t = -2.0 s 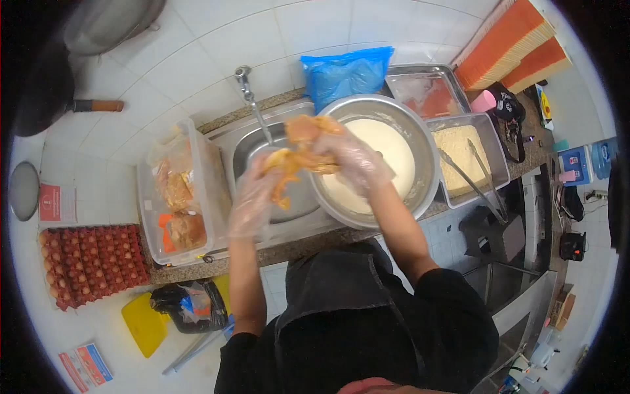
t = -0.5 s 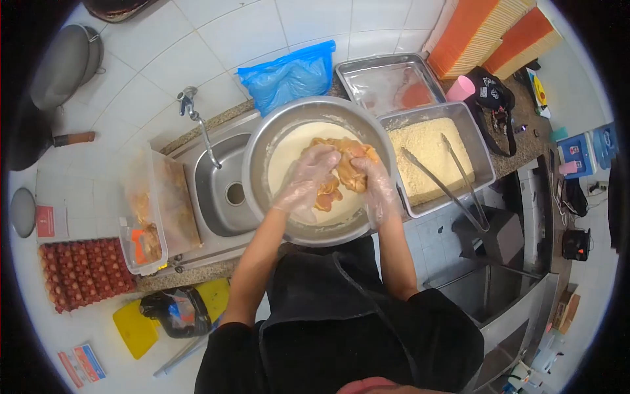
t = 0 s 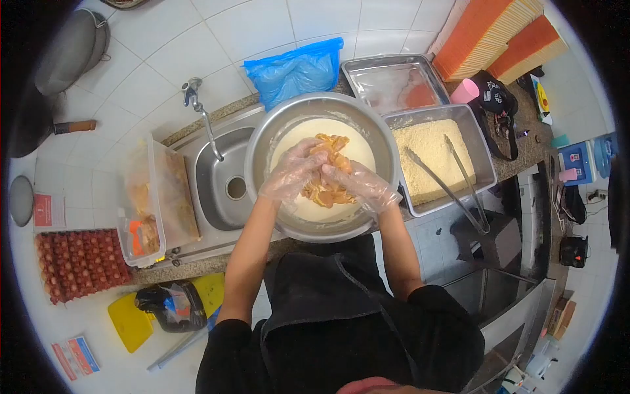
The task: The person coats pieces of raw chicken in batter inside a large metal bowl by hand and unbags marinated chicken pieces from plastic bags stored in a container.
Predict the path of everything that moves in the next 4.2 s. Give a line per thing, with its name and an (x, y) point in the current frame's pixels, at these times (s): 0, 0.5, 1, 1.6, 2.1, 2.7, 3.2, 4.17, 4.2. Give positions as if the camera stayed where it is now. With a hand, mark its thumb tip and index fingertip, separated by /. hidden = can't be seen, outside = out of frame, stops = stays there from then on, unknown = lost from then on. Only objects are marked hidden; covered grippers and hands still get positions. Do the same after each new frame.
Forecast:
bunch of raw marinated chicken pieces: (330, 165) (325, 159) (350, 151) (321, 162) (311, 157) (312, 162) (312, 174) (312, 181) (312, 181)
left hand: (322, 154)/(326, 146) (308, 135)/(307, 130) (343, 151)/(343, 143) (310, 168)/(304, 151) (292, 150)/(284, 127) (295, 154)/(291, 144) (297, 177)/(296, 164) (297, 164)/(305, 164) (296, 163)/(304, 163)
right hand: (325, 169)/(320, 167) (352, 161)/(346, 158) (361, 144)/(365, 123) (338, 169)/(331, 144) (351, 152)/(337, 139) (317, 164)/(319, 150) (322, 178)/(321, 165) (324, 174)/(317, 170) (324, 175)/(317, 171)

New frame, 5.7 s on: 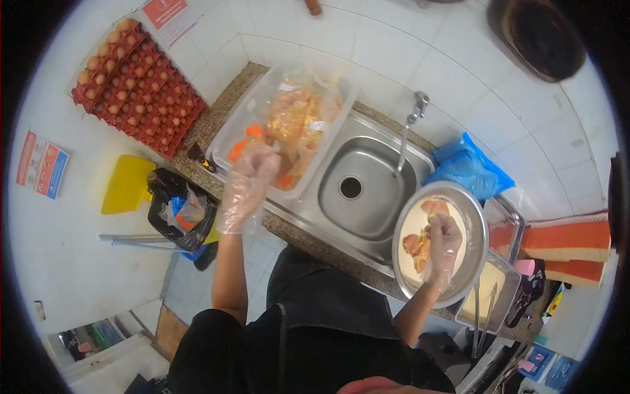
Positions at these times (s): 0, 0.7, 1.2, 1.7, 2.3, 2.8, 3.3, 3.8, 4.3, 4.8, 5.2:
bunch of raw marinated chicken pieces: hidden hidden hidden hidden hidden hidden hidden hidden (269, 116) (270, 128) (401, 204)
clear plastic chicken bag with orange label: (258, 150) (273, 164) (262, 152) (262, 144) (259, 146) (263, 146) (275, 152) (273, 151) (271, 157) (265, 156) (269, 145)
left hand: (275, 162)/(273, 155) (263, 146)/(261, 145) (260, 132)/(265, 137) (266, 109)/(267, 111) (261, 120)/(261, 115) (264, 122)/(259, 122) (275, 130)/(274, 130) (272, 124)/(269, 124) (261, 128)/(260, 126) (247, 123)/(254, 125) (390, 198)/(389, 163)
right hand: (435, 220)/(435, 217) (271, 160)/(275, 152) (271, 160)/(268, 154) (278, 156)/(274, 145) (266, 151)/(261, 142) (269, 174)/(267, 168) (262, 160)/(258, 152) (261, 160)/(270, 163) (258, 129)/(263, 124) (266, 115)/(269, 113) (389, 208)/(382, 195)

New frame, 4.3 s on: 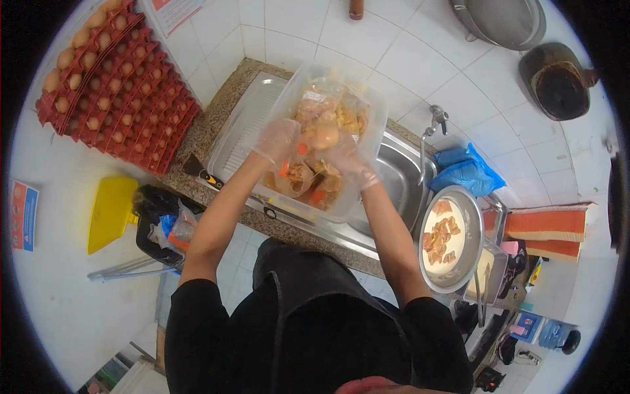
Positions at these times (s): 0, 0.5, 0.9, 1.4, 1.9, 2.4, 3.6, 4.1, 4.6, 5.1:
bunch of raw marinated chicken pieces: (321, 136) (343, 159) (466, 233) (488, 259) (484, 260) (486, 266) (485, 263) (495, 265) (489, 261) (482, 265)
left hand: (292, 143)/(290, 140) (304, 146)/(298, 144) (455, 225)/(453, 196) (485, 252)/(484, 242) (478, 233)/(475, 231) (483, 246)/(476, 244) (476, 245)/(472, 237) (473, 264)/(471, 252) (481, 251)/(480, 245) (474, 250)/(473, 244)
right hand: (310, 152)/(311, 144) (328, 139)/(328, 135) (444, 228)/(435, 216) (475, 262)/(465, 259) (477, 264)/(469, 258) (489, 259)/(485, 252) (480, 251)/(478, 248) (497, 255)/(495, 249) (483, 257)/(481, 249) (476, 268)/(470, 259)

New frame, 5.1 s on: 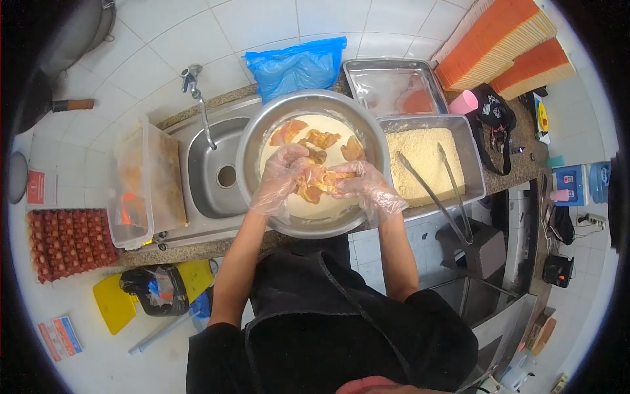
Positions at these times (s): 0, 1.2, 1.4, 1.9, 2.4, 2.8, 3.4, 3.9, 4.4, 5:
bunch of raw marinated chicken pieces: (320, 178) (294, 182) stops
bunch of raw marinated chicken pieces: hidden hidden hidden hidden hidden (149, 193) (118, 206) (110, 189) (123, 191) (123, 184)
clear plastic chicken bag with orange label: (133, 209) (133, 209) (133, 209) (151, 206) (151, 203) (138, 196) (149, 211) (134, 213) stops
left hand: (307, 162)/(307, 154) (113, 244)/(112, 240) (113, 216)/(106, 206) (129, 204)/(131, 200) (121, 201)/(122, 196) (99, 214)/(106, 208) (130, 199)/(129, 202) (107, 200)/(114, 195) (104, 207)/(105, 200) (93, 204)/(92, 185)
right hand: (336, 182)/(331, 173) (138, 199)/(138, 195) (116, 223)/(118, 220) (157, 212)/(151, 206) (154, 214)/(157, 207) (145, 196)/(154, 192) (119, 212)/(121, 203) (111, 197)/(110, 190) (128, 183)/(132, 179) (120, 176)/(121, 170)

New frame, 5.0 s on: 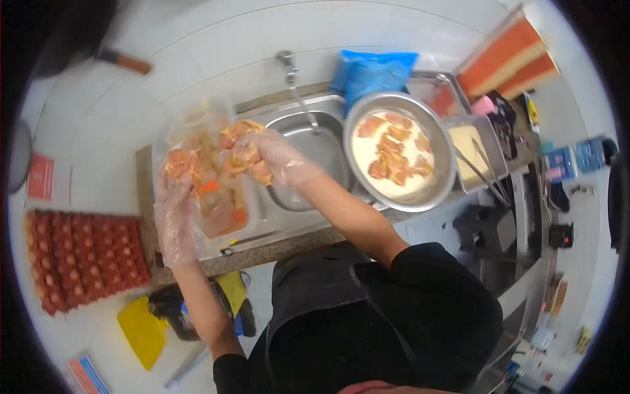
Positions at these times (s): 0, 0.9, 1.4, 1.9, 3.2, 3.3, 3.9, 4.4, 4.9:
bunch of raw marinated chicken pieces: (243, 151) (409, 141) (429, 149) (433, 153) (434, 152) (436, 154) (430, 162) (447, 155) (445, 164)
left hand: (187, 176)/(174, 153) (391, 148)/(371, 136) (428, 141)/(418, 139) (421, 141)/(415, 140) (427, 155)/(419, 154) (433, 154)/(427, 156) (421, 165)/(411, 164) (435, 150)/(421, 146) (438, 157)/(434, 154)
right hand: (239, 141)/(232, 136) (403, 119)/(397, 118) (429, 139)/(416, 136) (435, 146)/(420, 139) (433, 145)/(425, 139) (433, 149)/(424, 143) (427, 162)/(420, 152) (445, 145)/(435, 147) (437, 163)/(424, 155)

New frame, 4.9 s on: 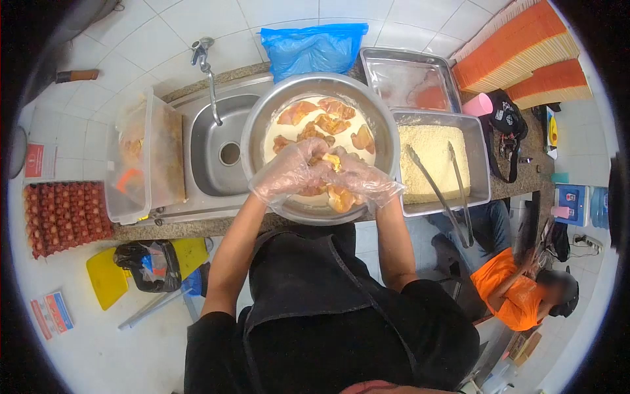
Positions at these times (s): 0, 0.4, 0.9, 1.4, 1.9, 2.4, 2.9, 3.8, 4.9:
bunch of raw marinated chicken pieces: (335, 177) (330, 170) (330, 153) (369, 151) (339, 144) (324, 169) (297, 152) hidden hidden
left hand: (328, 166)/(330, 160) (309, 144)/(314, 145) (301, 128)/(306, 127) (314, 131)/(316, 130) (333, 161)/(329, 152) (310, 170)/(310, 164) (260, 142)/(246, 135) (118, 178)/(113, 171) (126, 177)/(125, 173)
right hand: (322, 174)/(323, 159) (332, 162)/(324, 157) (342, 147)/(335, 141) (373, 133)/(373, 127) (336, 154)/(336, 125) (330, 166)/(326, 159) (318, 102)/(318, 93) (107, 197)/(107, 190) (124, 203)/(129, 200)

